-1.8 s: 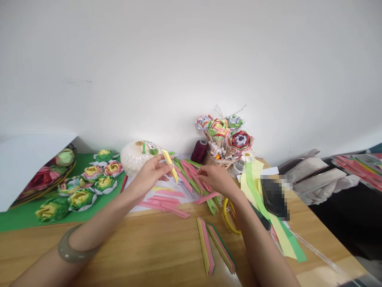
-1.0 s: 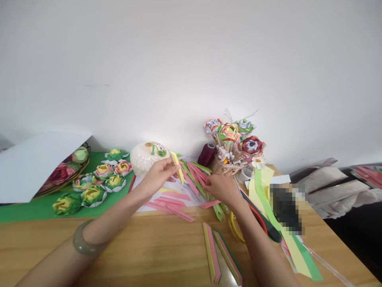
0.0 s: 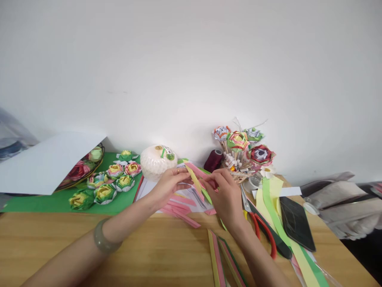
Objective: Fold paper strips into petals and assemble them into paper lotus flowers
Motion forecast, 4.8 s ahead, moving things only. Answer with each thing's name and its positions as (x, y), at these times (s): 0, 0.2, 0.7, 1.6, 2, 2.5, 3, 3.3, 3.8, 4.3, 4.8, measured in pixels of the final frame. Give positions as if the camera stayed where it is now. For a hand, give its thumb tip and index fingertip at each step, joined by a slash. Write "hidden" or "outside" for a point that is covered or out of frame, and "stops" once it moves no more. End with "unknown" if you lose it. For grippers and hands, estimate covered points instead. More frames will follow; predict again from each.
yellow-faced bundle of folded paper strips: (195, 181) (191, 180) (189, 176) (187, 177) (186, 178) (185, 177) (185, 177) (185, 177) (188, 180) stops
pink folded paper strip: (199, 176) (195, 176) (192, 174) (189, 176) (189, 178) (187, 177) (188, 179) (187, 179) hidden hidden hidden
pink folded paper strip: hidden hidden hidden hidden hidden hidden (198, 188) (203, 173) (191, 175) (191, 177) hidden
right hand: (205, 179)/(204, 183) (203, 181)/(200, 186) (195, 185)/(191, 189) (195, 187)/(190, 185) (204, 191)/(205, 197) (201, 192)/(202, 193) (203, 189)/(202, 193) (202, 183)/(203, 185) (196, 183)/(193, 185) (195, 184)/(190, 186) (192, 190)/(190, 192)

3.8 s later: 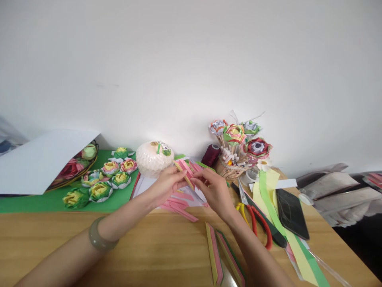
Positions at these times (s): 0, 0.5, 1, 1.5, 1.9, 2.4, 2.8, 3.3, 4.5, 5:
dark green folded paper strip: hidden hidden hidden hidden hidden (221, 179) (214, 172) (215, 170) (199, 177) (193, 177)
left hand: (190, 170)/(192, 173) (191, 170)/(194, 171) (193, 173)/(195, 177) (192, 172)/(193, 174) (190, 171)/(188, 172) (188, 170)/(187, 171) (189, 172)/(187, 173) (190, 174)/(188, 175) (197, 180)/(199, 178) (198, 180)/(199, 180)
right hand: (193, 178)/(190, 180) (192, 179)/(188, 181) (190, 185)/(187, 187) (199, 179)/(197, 181) (227, 178)/(228, 177) (222, 183)/(224, 177) (224, 177)/(224, 180) (221, 175)/(222, 179) (204, 184)/(206, 188) (198, 184)/(196, 190)

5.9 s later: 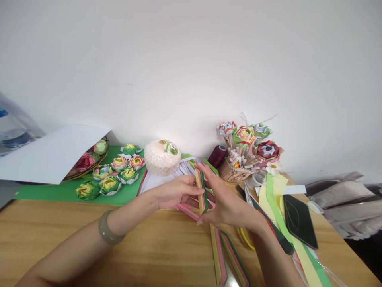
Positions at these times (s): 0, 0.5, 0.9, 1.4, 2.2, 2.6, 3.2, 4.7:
yellow-faced bundle of folded paper strips: (201, 191) (197, 192) (199, 196) (203, 204) (208, 241) (197, 234) (200, 235) (195, 227)
yellow and pink folded strip stack: (218, 254) (218, 254) (218, 254) (218, 254) (218, 254) (214, 242) (206, 232) (198, 227)
left hand: (209, 190)/(210, 190) (210, 194)/(210, 190) (215, 200)/(204, 205) (220, 212)/(206, 217) (215, 248)/(211, 256) (208, 236)/(203, 241) (212, 236)/(207, 241) (203, 231)/(207, 230)
right hand: (198, 222)/(197, 164) (193, 219)/(191, 166) (200, 189)/(194, 170) (205, 194)/(211, 199) (224, 229)/(225, 222) (219, 256)/(219, 262) (209, 242)/(203, 244) (199, 248)/(194, 236)

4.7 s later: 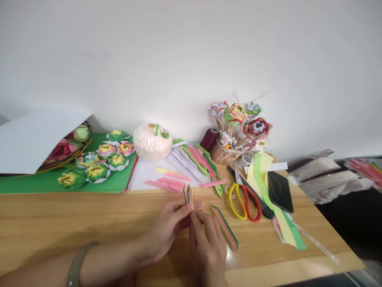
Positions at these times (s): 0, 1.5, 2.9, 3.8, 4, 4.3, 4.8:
yellow-faced bundle of folded paper strips: (189, 203) (187, 203) (188, 223) (180, 223) stops
green, pink and yellow folded strip stack: (224, 227) (189, 199) hidden hidden hidden hidden hidden
left hand: (197, 206)/(201, 205) (191, 200)/(195, 205) (197, 224)/(192, 236) (171, 228)/(179, 214) (171, 232)/(180, 216) (170, 228)/(181, 213) (171, 220)/(179, 223)
right hand: (194, 220)/(188, 211) (197, 214)/(190, 207) (201, 217)/(188, 205) (193, 229)/(181, 211) stops

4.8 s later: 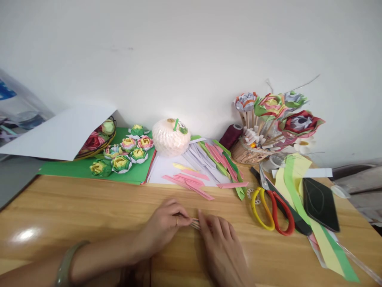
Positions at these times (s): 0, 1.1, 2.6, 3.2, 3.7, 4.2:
yellow-faced bundle of folded paper strips: (195, 224) (212, 190) (200, 156) (206, 158) (211, 173) (208, 170)
left hand: (189, 220)/(196, 223) (211, 192)/(218, 179) (212, 147)/(209, 152) (217, 160)/(219, 158) (223, 170)/(218, 179) (221, 163)/(213, 178)
right hand: (212, 234)/(199, 212) (212, 191)/(203, 193) (199, 178)/(214, 129) (217, 149)/(214, 147) (220, 156)/(215, 151) (220, 153)/(215, 153)

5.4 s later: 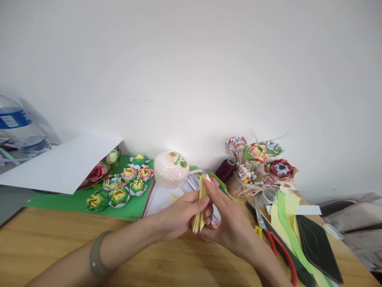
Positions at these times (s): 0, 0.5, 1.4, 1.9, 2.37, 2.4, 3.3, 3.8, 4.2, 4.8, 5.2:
yellow-faced bundle of folded paper strips: (201, 205) (200, 200) (205, 205) (208, 209) (210, 195) (210, 193) (208, 191) (202, 196) (200, 195) (198, 192) (203, 186)
left hand: (213, 194)/(208, 206) (212, 193)/(209, 205) (218, 207)/(217, 212) (225, 221)/(225, 225) (211, 207)/(208, 194) (209, 203)/(206, 193) (211, 207)/(207, 175) (213, 196)/(205, 197) (213, 191)/(204, 198) (203, 183)/(201, 190) (199, 185)/(199, 178)
right hand: (200, 224)/(203, 177) (201, 221)/(201, 181) (213, 199)/(206, 193) (211, 212)/(203, 203) (220, 192)/(219, 197) (222, 190)/(220, 195) (209, 201)/(211, 214) (205, 205)/(200, 217) (203, 202)/(202, 215) (207, 200)/(199, 212) (211, 197)/(213, 209)

